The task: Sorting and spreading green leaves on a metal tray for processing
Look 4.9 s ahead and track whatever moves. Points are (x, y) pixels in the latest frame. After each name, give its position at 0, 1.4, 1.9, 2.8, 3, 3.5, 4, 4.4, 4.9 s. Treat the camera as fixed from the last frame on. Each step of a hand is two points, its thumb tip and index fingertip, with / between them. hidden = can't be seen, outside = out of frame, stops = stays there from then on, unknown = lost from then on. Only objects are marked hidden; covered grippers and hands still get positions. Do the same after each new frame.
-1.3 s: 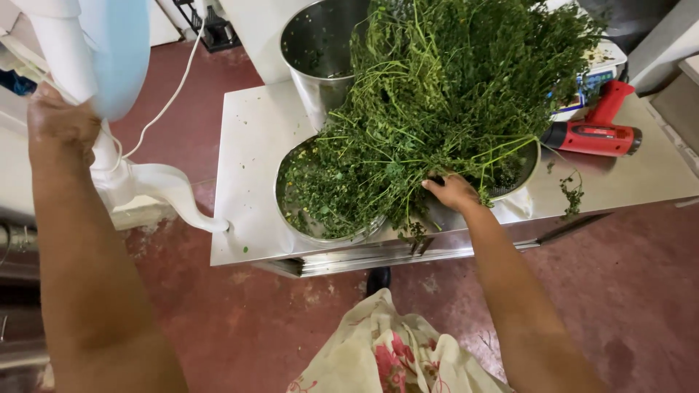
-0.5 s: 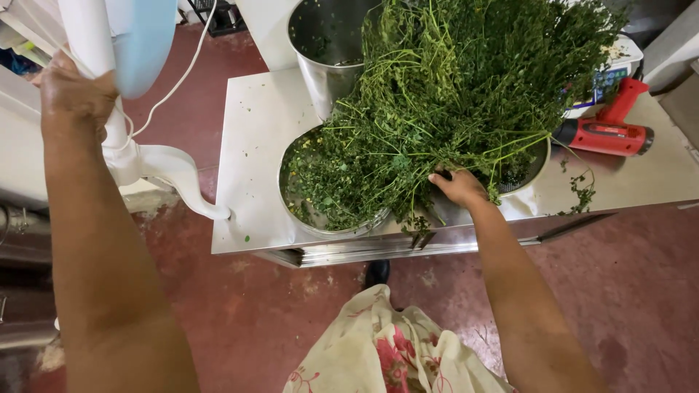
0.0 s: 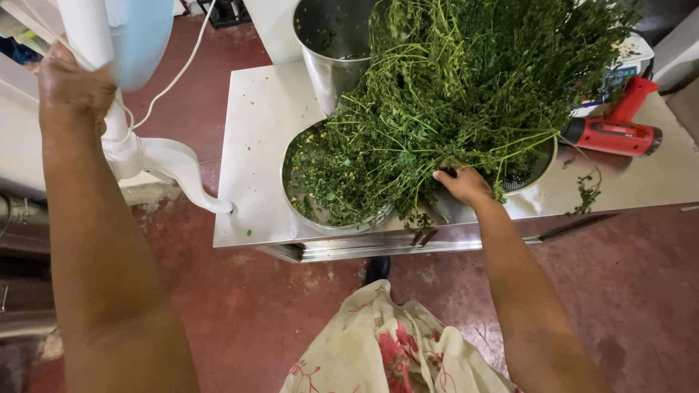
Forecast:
white pedestal fan with blue blades: (95, 55) (99, 58) (103, 57) (101, 58) (106, 58) (113, 54) (105, 62) (110, 69) (113, 65)
bunch of leafy green branches: (472, 85) (473, 88) (475, 87) (465, 80) (464, 79) (461, 78) (447, 82) (447, 82) (459, 71)
left hand: (125, 66)/(97, 43) (132, 66)/(104, 37) (134, 68)/(103, 38) (121, 71)/(90, 65) (127, 72)/(100, 64) (136, 66)/(117, 44) (126, 73)/(107, 53) (132, 75)/(111, 63) (135, 77)/(118, 57)
right hand: (432, 171)/(454, 170) (432, 171)/(451, 171) (433, 171)/(448, 169) (432, 170)/(451, 174) (427, 169)/(441, 170) (431, 170)/(449, 168) (357, 189)/(347, 160) (317, 179)/(301, 157) (417, 124)/(423, 100)

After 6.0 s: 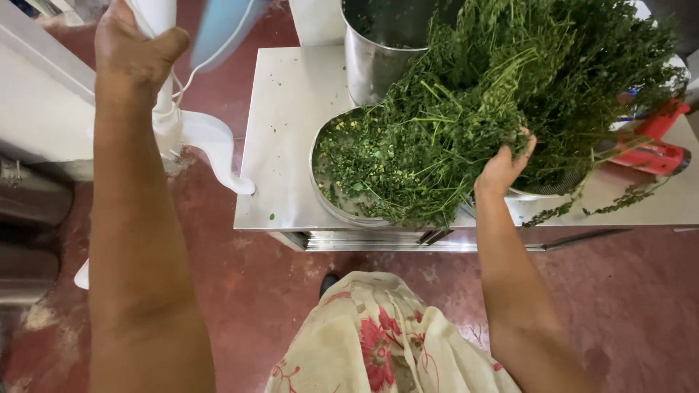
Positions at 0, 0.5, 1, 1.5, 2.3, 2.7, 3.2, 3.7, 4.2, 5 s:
white pedestal fan with blue blades: (157, 24) (169, 25) (160, 23) (166, 23) (171, 21) (173, 22) (176, 23) (182, 27) (176, 36) (163, 63)
left hand: (178, 37)/(152, 24) (188, 38)/(160, 26) (181, 36)/(158, 21) (187, 35)/(158, 29) (188, 35)/(162, 29) (190, 36)/(159, 33) (193, 35)/(157, 27) (199, 35)/(164, 37) (190, 46)/(162, 50) (208, 24)/(150, 35)
right hand: (508, 147)/(534, 135) (486, 142)/(486, 130) (461, 148)/(474, 114) (467, 145)/(517, 114) (459, 155)/(509, 132) (450, 161)/(473, 138) (435, 159)/(460, 139) (365, 185)/(367, 157) (366, 136)/(375, 127) (379, 126)/(396, 117)

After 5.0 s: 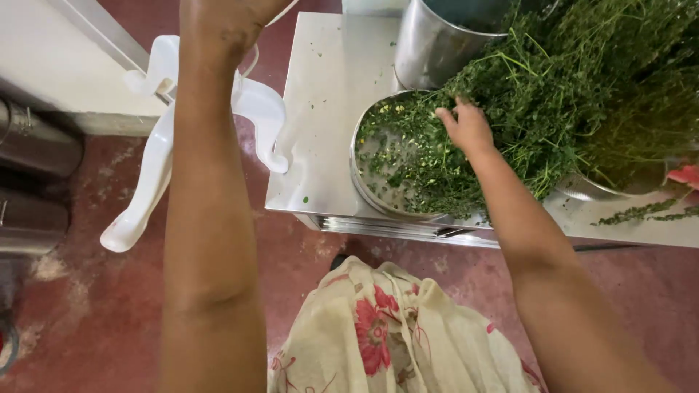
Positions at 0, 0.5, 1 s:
white pedestal fan with blue blades: (236, 33) (252, 31) hidden
right hand: (430, 117)/(448, 108) (442, 154)/(434, 141) (451, 157)/(450, 143)

